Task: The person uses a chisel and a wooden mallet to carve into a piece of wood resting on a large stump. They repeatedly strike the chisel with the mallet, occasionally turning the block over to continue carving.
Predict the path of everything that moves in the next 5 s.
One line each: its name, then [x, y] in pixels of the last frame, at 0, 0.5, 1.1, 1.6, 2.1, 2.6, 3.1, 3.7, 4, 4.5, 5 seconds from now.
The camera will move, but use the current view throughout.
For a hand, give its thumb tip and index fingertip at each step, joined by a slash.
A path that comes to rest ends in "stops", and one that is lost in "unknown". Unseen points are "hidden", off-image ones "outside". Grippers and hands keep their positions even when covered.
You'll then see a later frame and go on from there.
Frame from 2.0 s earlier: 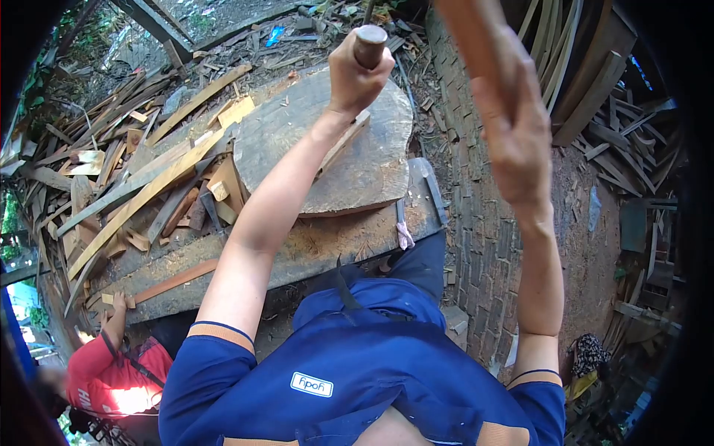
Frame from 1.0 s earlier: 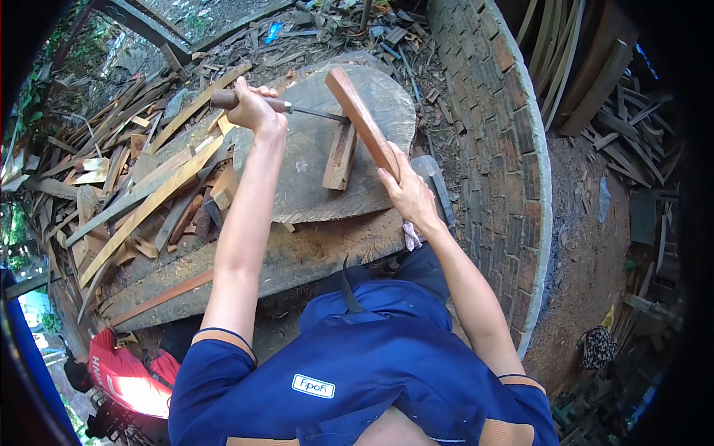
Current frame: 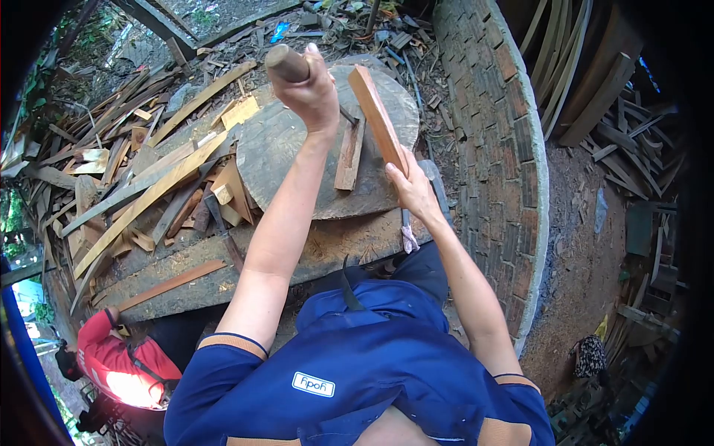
wooden-handled chisel: [297, 71] [321, 72] [297, 74] [295, 100] [295, 104] [301, 100] [340, 78] [345, 74] [420, 94] [455, 124] [314, 67]
long wooden bar mallet: [378, 119] [337, 53] [358, 69] [382, 119] [377, 117] [377, 118] [380, 119] [381, 119] [426, 130] [588, 130] [386, 107]
left hand: [312, 46]/[297, 58] [346, 56]/[323, 54] [320, 54]/[312, 58] [272, 64]/[267, 76] [268, 72]/[268, 81] [271, 61]/[268, 62] [301, 43]/[332, 44] [342, 58]/[356, 62] [442, 103]/[438, 86] [462, 133]/[460, 117] [342, 51]/[334, 58]
right hand: [391, 165]/[400, 145] [411, 101]/[416, 41] [412, 134]/[410, 84] [394, 165]/[405, 136] [393, 169]/[406, 133] [393, 169]/[406, 135] [394, 168]/[407, 134] [393, 169]/[406, 134] [423, 155]/[435, 126] [533, 199]/[544, 169] [404, 159]/[414, 123]

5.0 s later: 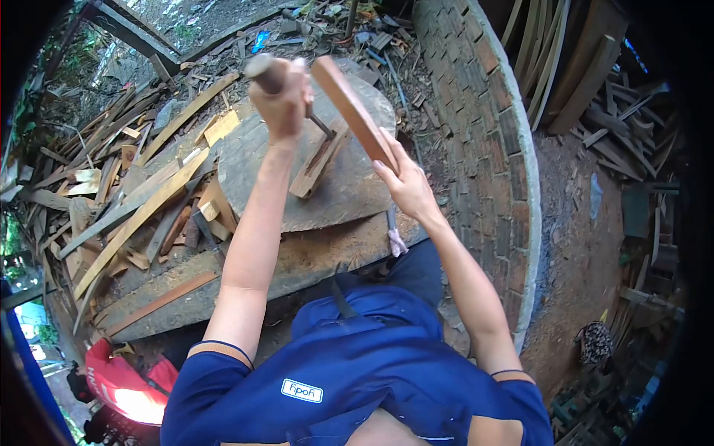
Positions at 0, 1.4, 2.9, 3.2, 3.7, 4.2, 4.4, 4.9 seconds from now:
wooden-handled chisel: [277, 83] [332, 81] [275, 104] [290, 91] [271, 91] [278, 107] [247, 96] [309, 77]
long wooden bar mallet: [356, 114] [399, 70] [345, 126] [346, 126] [346, 127] [340, 130] [339, 131] [358, 135]
slotted wood block: [319, 159] [316, 176] [312, 159] [316, 158] [324, 150] [326, 152] [327, 158] [327, 158]
left hand: [303, 63]/[295, 71] [357, 77]/[353, 69] [226, 94]/[262, 77] [285, 78]/[279, 60] [252, 49]/[243, 57] [270, 78]/[239, 75] [258, 65]/[230, 77] [334, 59]/[303, 52]
right hand: [377, 165]/[386, 128] [406, 137]/[418, 103] [363, 173]/[371, 146] unknown

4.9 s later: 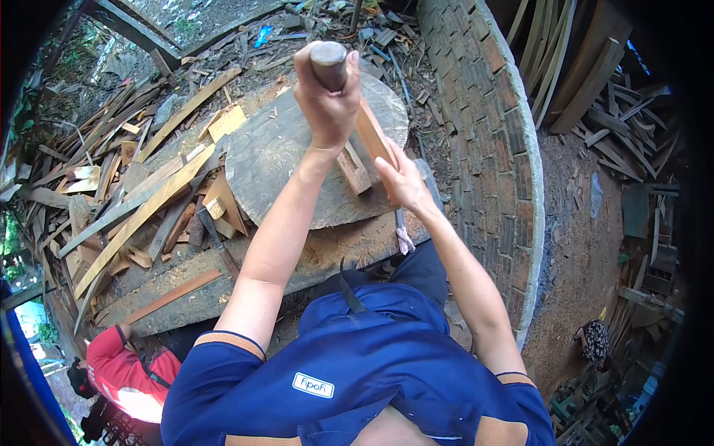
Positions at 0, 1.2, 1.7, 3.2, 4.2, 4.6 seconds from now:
wooden-handled chisel: [331, 74] [284, 114] [250, 132] [342, 86] [287, 105] [289, 76]
long wooden bar mallet: [371, 134] [360, 98] [368, 139] [445, 90] [368, 147] [377, 105]
left hand: [358, 56]/[327, 48] [267, 75]/[254, 86] [192, 124]/[210, 127] [370, 76]/[351, 71] [260, 61]/[257, 77] [312, 57]/[300, 68]
right hand: [378, 161]/[384, 137] [389, 163]/[393, 116] [382, 182]/[389, 155] [427, 148]/[447, 71] [381, 196]/[390, 168] [395, 166]/[402, 130]

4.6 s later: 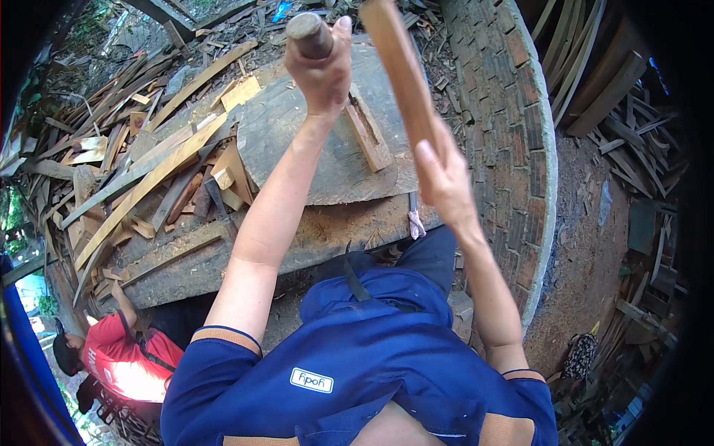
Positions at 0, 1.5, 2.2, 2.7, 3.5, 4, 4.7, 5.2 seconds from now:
wooden-handled chisel: [315, 42] [274, 100] [337, 61] [367, 54] [424, 57] [314, 60] [306, 70] [317, 76]
long wooden bar mallet: [406, 80] [396, 130] [395, 130] [395, 130] [569, 112] [432, 121] [405, 141] [404, 142]
left hand: [341, 25]/[327, 35] [216, 86]/[240, 94] [272, 13]/[322, 16] [338, 16]/[377, 34] [450, 64]/[438, 51] [302, 8]/[299, 21] [290, 30]/[279, 38] [309, 39]/[299, 40]
right hand: [421, 144]/[429, 109] [407, 179]/[415, 153] [405, 180]/[416, 154] [404, 180]/[416, 156] [542, 160]/[563, 111] [439, 176]/[450, 150] [415, 189]/[424, 165] [414, 188]/[423, 165]

